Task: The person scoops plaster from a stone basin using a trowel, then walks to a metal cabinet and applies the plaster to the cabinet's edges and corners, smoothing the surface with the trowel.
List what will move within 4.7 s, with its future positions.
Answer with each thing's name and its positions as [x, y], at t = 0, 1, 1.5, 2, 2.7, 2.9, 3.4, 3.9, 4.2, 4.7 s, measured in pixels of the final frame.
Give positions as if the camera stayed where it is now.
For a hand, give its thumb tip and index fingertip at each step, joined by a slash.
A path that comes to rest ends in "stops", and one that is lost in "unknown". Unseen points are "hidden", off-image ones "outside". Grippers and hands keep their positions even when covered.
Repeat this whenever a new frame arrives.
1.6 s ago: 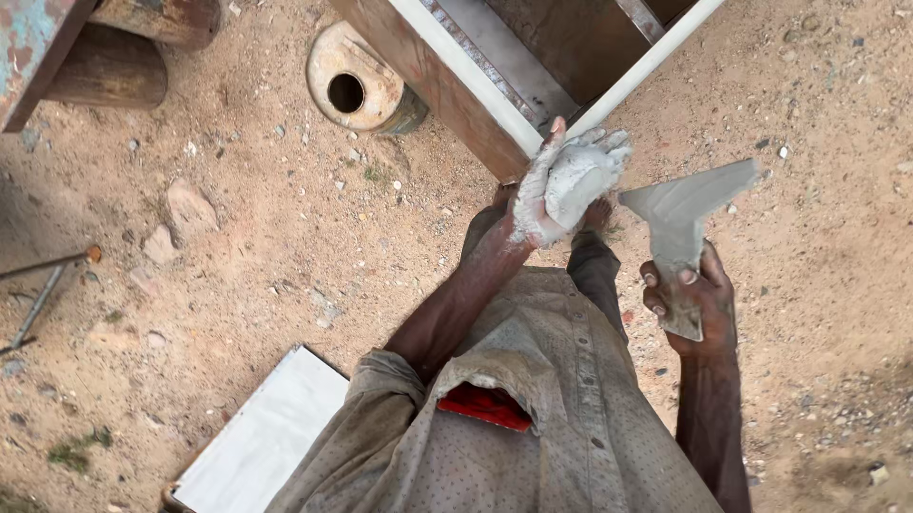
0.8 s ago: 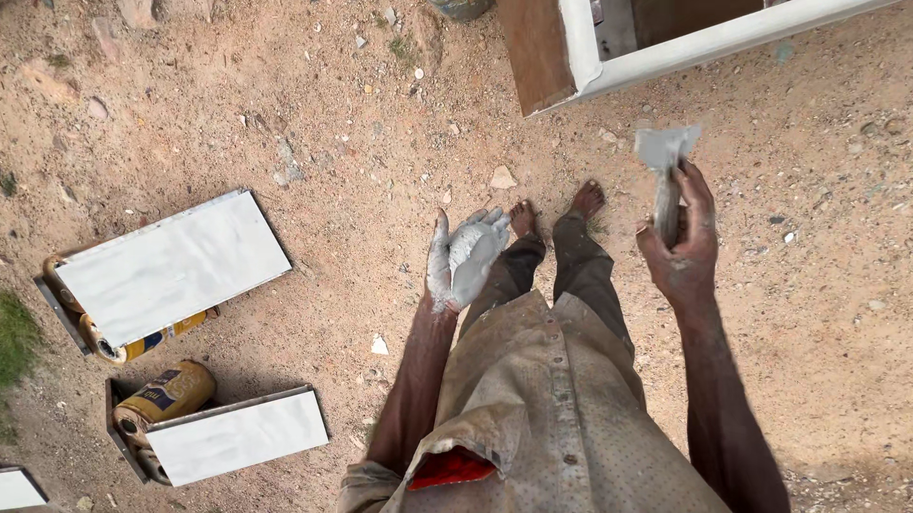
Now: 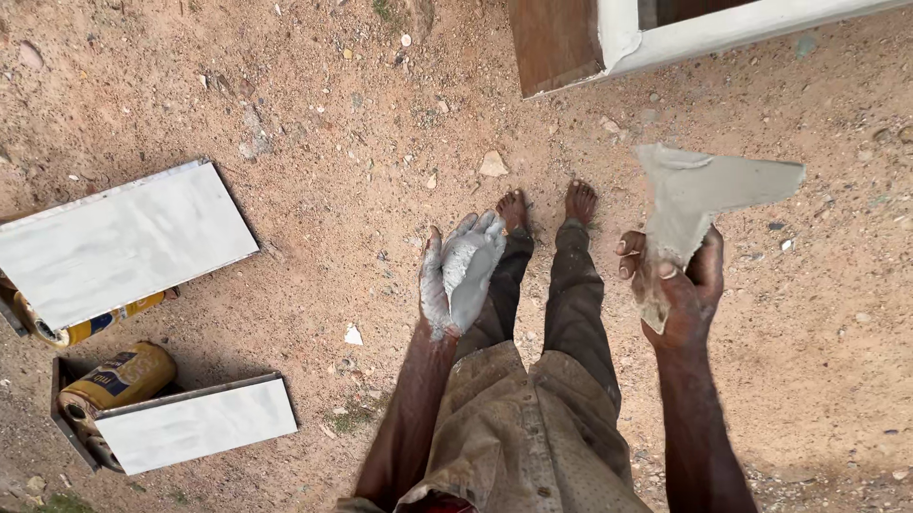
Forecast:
T-shaped plaster trowel: [682, 217] [661, 137] [639, 128] [646, 134] [693, 110] [683, 90] [710, 77] [687, 129] [694, 76] [684, 83]
lump of grey plaster: [468, 271] [466, 298] [472, 306] [475, 305] [490, 297] [492, 296] [504, 290] [508, 285] stops
left hand: [429, 234]/[473, 216] [433, 262]/[477, 249] [442, 268]/[482, 260] [444, 268]/[485, 259] [461, 259]/[502, 251] [463, 259]/[504, 250] [473, 255]/[515, 245] [474, 249]/[517, 238] [478, 243]/[521, 232] [474, 243]/[517, 229]
right hand: [659, 258]/[680, 208] [619, 171]/[667, 146] [596, 163]/[644, 137] [598, 162]/[642, 142] [653, 163]/[694, 130] [651, 151]/[689, 104] [683, 160]/[720, 94] [668, 191]/[695, 131] [685, 156]/[710, 84] [670, 161]/[700, 93]

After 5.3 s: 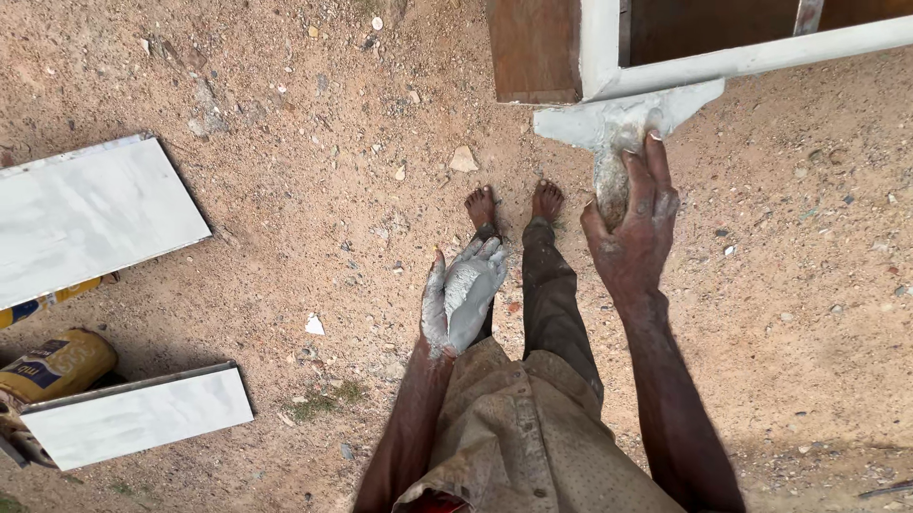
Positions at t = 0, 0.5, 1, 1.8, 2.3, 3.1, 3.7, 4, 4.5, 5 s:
T-shaped plaster trowel: [621, 138] [579, 168] [650, 116] [661, 125] [608, 182] [811, 88] [834, 201] [801, 302] [610, 374] [647, 331]
lump of grey plaster: [468, 294] [459, 294] [471, 284] [470, 284] [468, 284] [495, 290] [533, 279] [552, 320] [582, 313] [660, 258]
left hand: [434, 254]/[478, 241] [425, 256]/[469, 243] [439, 244]/[484, 232] [438, 243]/[484, 231] [435, 243]/[481, 230] [451, 256]/[497, 232] [456, 250]/[535, 202] [470, 274]/[589, 240] [528, 292]/[607, 269] [662, 226]/[673, 210]
right hand: [595, 206]/[631, 150] [556, 221]/[589, 175] [627, 194]/[666, 128] [644, 201]/[673, 142] [606, 237]/[621, 185] [895, 148]/[850, 73] [911, 273]/[756, 199] [857, 353]/[775, 297] [607, 434]/[618, 389] [693, 399]/[677, 343]

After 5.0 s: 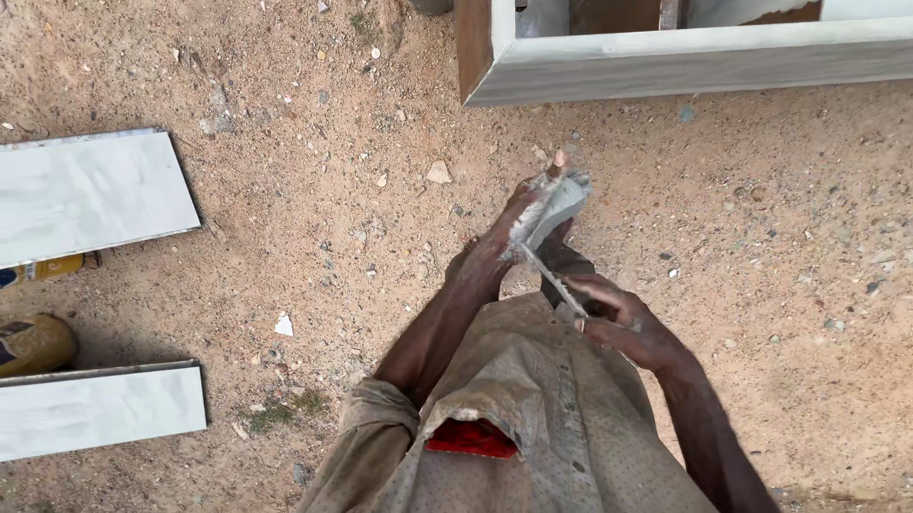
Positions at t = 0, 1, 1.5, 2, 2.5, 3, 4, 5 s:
T-shaped plaster trowel: [548, 271] [568, 122] [595, 100] [615, 94] [611, 88] [638, 134] [640, 95] [640, 123]
lump of grey plaster: [556, 207] [447, 263] [466, 257] [479, 245] [478, 239] [484, 235] [490, 245] [499, 232]
left hand: [548, 169]/[571, 174] [432, 226]/[459, 233] [452, 221]/[482, 229] [465, 209]/[497, 216] [462, 203]/[492, 208] [469, 198]/[502, 205] [479, 207]/[508, 216] [486, 196]/[514, 201]
right hand: [581, 326]/[573, 282] [546, 165]/[573, 132] [573, 150]/[602, 112] [599, 159]/[625, 104] [595, 152]/[620, 97] [613, 184]/[642, 138] [612, 150]/[643, 106] [625, 182]/[637, 139]

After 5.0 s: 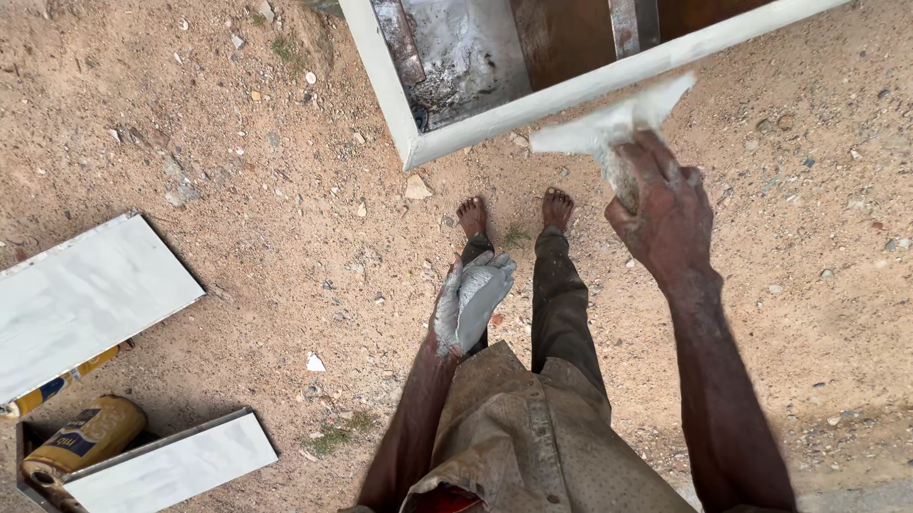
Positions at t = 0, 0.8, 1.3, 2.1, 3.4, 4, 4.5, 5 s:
T-shaped plaster trowel: [616, 140] [587, 180] [668, 105] [626, 137] [668, 94] [674, 105] [648, 105] [722, 247]
lump of grey plaster: [479, 298] [480, 296] [487, 308] [507, 298] [520, 289] [525, 285] [520, 285] [567, 263]
left hand: [454, 262]/[489, 254] [454, 255]/[492, 250] [462, 270]/[498, 266] [484, 258]/[519, 256] [491, 248]/[532, 246] [497, 243]/[540, 242] [490, 245]/[532, 244] [503, 220]/[580, 202]
right hand: [612, 215]/[617, 160] [597, 232]/[593, 189] [647, 147]/[681, 112] [621, 195]/[632, 143] [661, 173]/[684, 106] [671, 189]/[686, 122] [640, 183]/[662, 120] [738, 298]/[708, 238]

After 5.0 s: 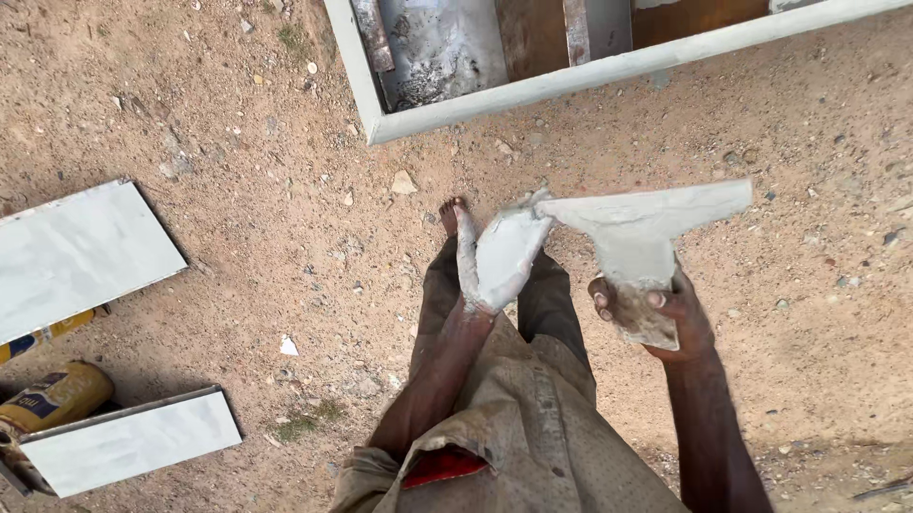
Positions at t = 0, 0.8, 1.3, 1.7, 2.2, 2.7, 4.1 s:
T-shaped plaster trowel: [636, 245] [751, 77] [631, 75] [431, 115] [789, 84] [697, 217] [506, 343]
lump of grey plaster: [508, 252] [495, 243] [539, 290] [515, 290] [551, 256] [596, 208] hidden
left hand: [453, 208]/[523, 197] [448, 213]/[496, 185] [475, 288]/[513, 237] [449, 305]/[472, 241] [439, 267]/[510, 159] [553, 174]/[580, 116] [433, 321]/[482, 250]
right hand: [644, 291]/[628, 238] [809, 136]/[776, 68] [732, 78]/[646, 56] [529, 89]/[443, 78] [875, 106]/[755, 92] [728, 188]/[655, 217] [412, 72]/[405, 79]

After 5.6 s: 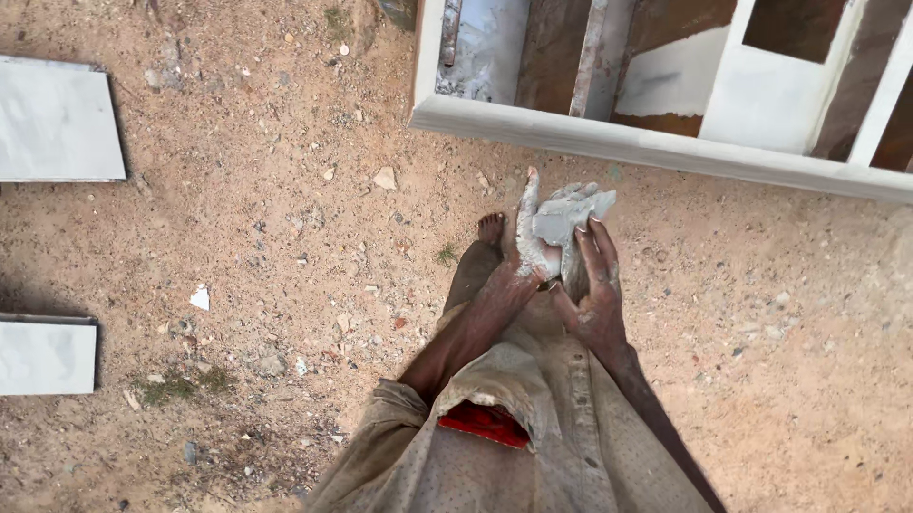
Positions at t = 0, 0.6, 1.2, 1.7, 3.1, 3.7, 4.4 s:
T-shaped plaster trowel: [571, 232] [577, 293] [627, 209] [594, 189] [613, 203] [628, 176] [627, 175]
lump of grey plaster: [568, 207] [561, 250] [496, 274] [471, 287] [489, 278] [492, 275] [499, 269]
left hand: [526, 175]/[578, 180] [567, 205]/[580, 217] [489, 233]/[513, 247] [462, 250]/[485, 264] [481, 242]/[507, 256] [483, 238]/[509, 254] [492, 231]/[517, 246]
right hand: [553, 289]/[581, 231] [577, 334]/[581, 296] [595, 238]/[635, 214] [561, 213]/[594, 198] [586, 234]/[616, 206] [604, 224]/[634, 185] [601, 223]/[631, 187]

